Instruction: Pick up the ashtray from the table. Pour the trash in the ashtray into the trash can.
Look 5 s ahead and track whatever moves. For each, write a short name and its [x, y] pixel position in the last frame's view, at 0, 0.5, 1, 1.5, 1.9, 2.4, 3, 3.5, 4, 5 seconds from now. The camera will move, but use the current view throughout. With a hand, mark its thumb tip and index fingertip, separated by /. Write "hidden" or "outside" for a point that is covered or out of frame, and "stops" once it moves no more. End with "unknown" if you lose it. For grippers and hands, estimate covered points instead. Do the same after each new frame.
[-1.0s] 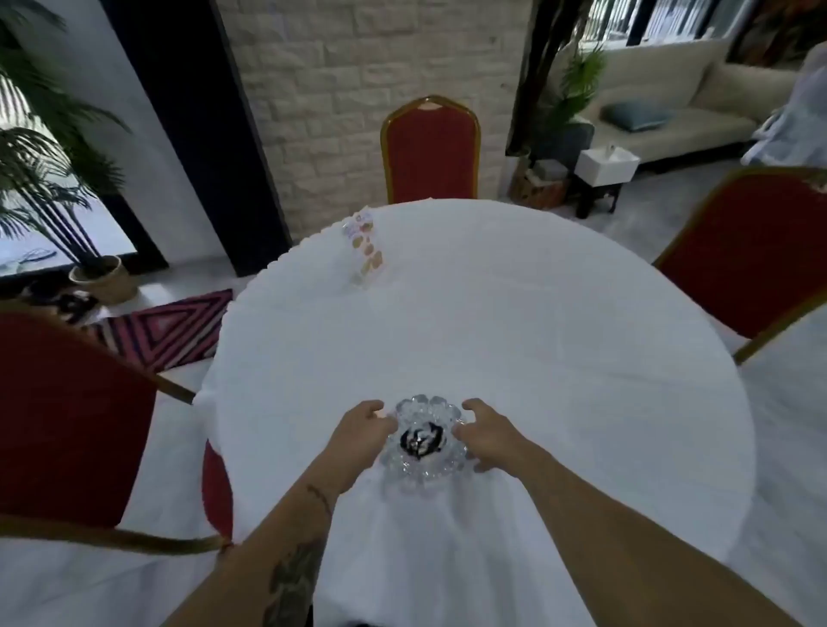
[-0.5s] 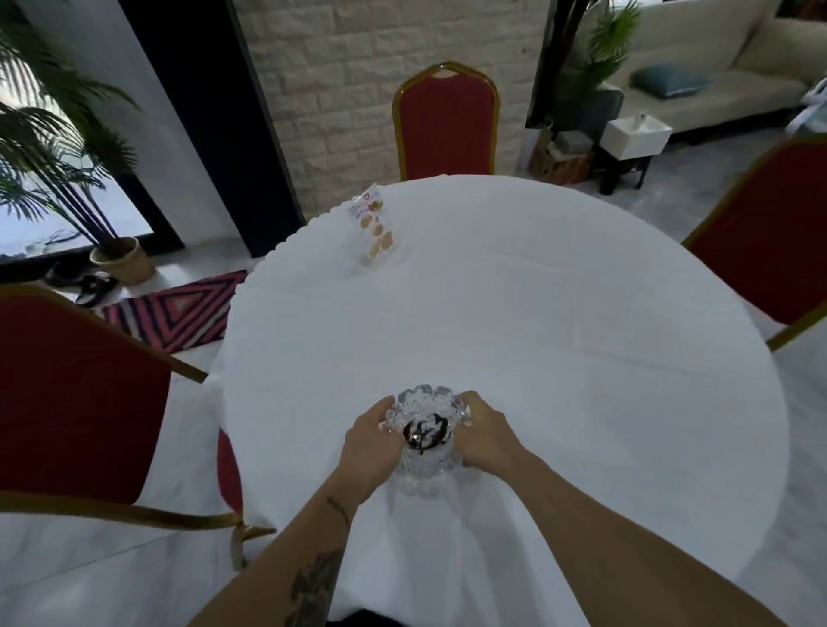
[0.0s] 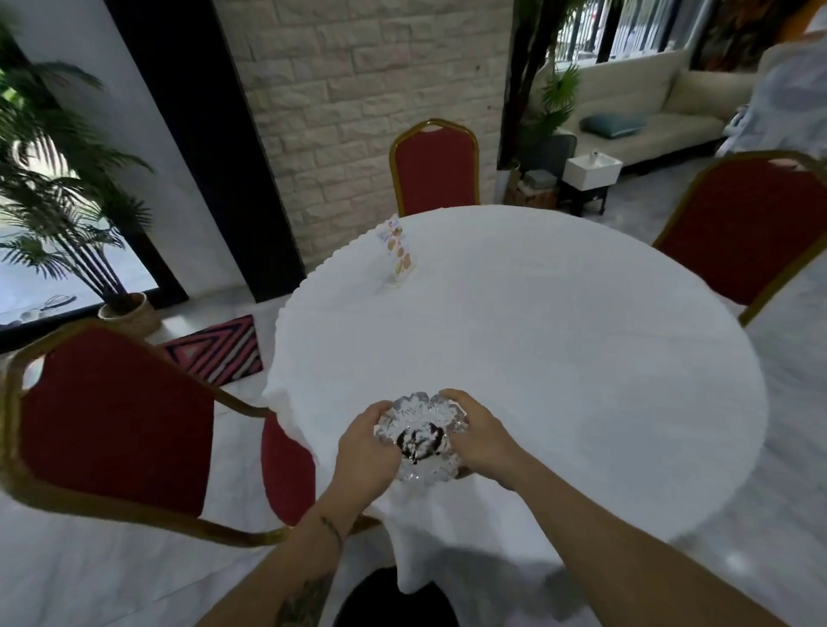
clear glass ashtray: [421, 438] [303, 595] outside [374, 616] [384, 614] [379, 621] outside outside outside outside
left hand: [384, 445]/[396, 409] [277, 581]/[298, 523] [311, 622]/[326, 587] [358, 605]/[358, 589] [364, 609]/[365, 596] [359, 626]/[373, 600] outside/[382, 626] outside outside outside/[364, 605]
right hand: [451, 432]/[435, 397] [347, 601]/[338, 536] outside/[364, 585] [390, 614]/[384, 576] [407, 612]/[400, 578] [407, 625]/[395, 603] outside/[394, 620] outside/[387, 619] outside/[386, 622] [398, 626]/[390, 600]

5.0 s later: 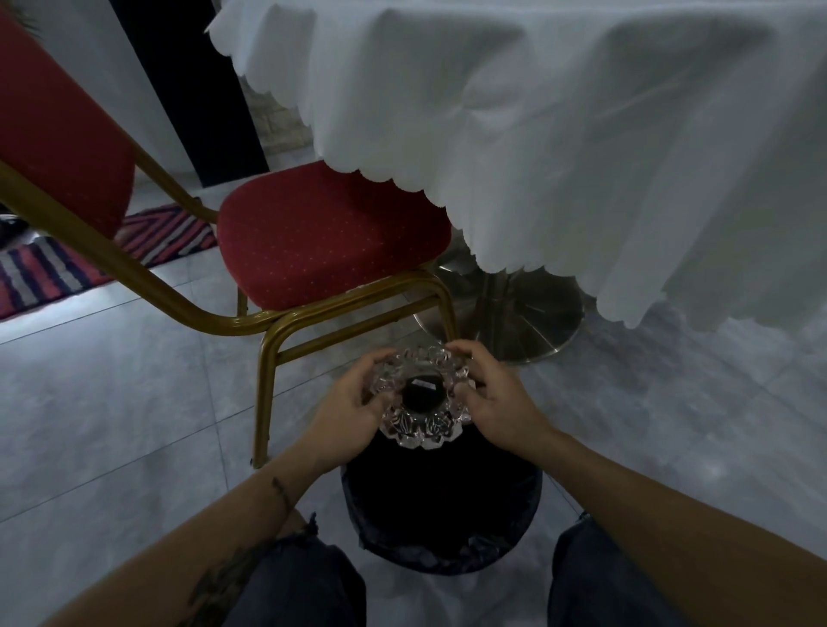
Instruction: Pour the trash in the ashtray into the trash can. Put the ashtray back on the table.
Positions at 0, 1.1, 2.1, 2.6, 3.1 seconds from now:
clear glass ashtray: [423, 396] [338, 257] outside outside outside
left hand: [387, 393]/[404, 352] [260, 236]/[293, 192] outside outside outside
right hand: [457, 386]/[443, 348] [414, 230]/[371, 186] outside outside outside

